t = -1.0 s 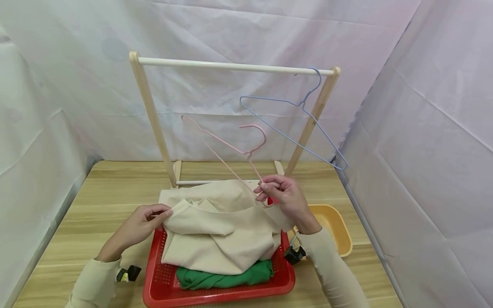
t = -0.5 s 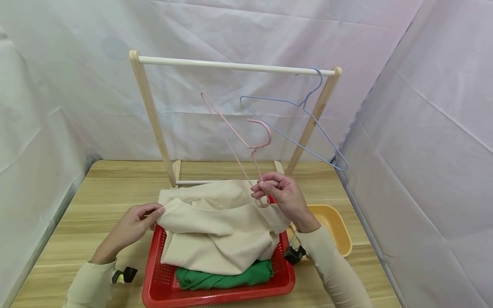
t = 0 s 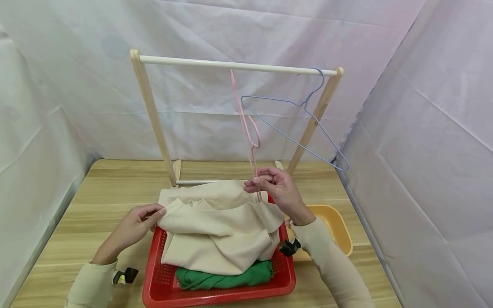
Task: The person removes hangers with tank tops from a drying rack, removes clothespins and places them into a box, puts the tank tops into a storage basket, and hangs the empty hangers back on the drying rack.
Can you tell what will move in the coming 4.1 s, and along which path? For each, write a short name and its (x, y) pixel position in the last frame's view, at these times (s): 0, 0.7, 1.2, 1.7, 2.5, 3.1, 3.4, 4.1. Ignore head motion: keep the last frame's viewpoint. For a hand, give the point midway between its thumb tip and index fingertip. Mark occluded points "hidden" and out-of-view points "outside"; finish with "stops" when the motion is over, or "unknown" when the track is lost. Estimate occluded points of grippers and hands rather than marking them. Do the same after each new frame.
pink wire hanger: (250, 141) (249, 133) (251, 139) (253, 136) (261, 128) stops
left hand: (165, 216) (167, 222) (158, 223) (154, 223) (158, 220) stops
right hand: (252, 180) (249, 166) (252, 159) (256, 153) (265, 140) (265, 135) stops

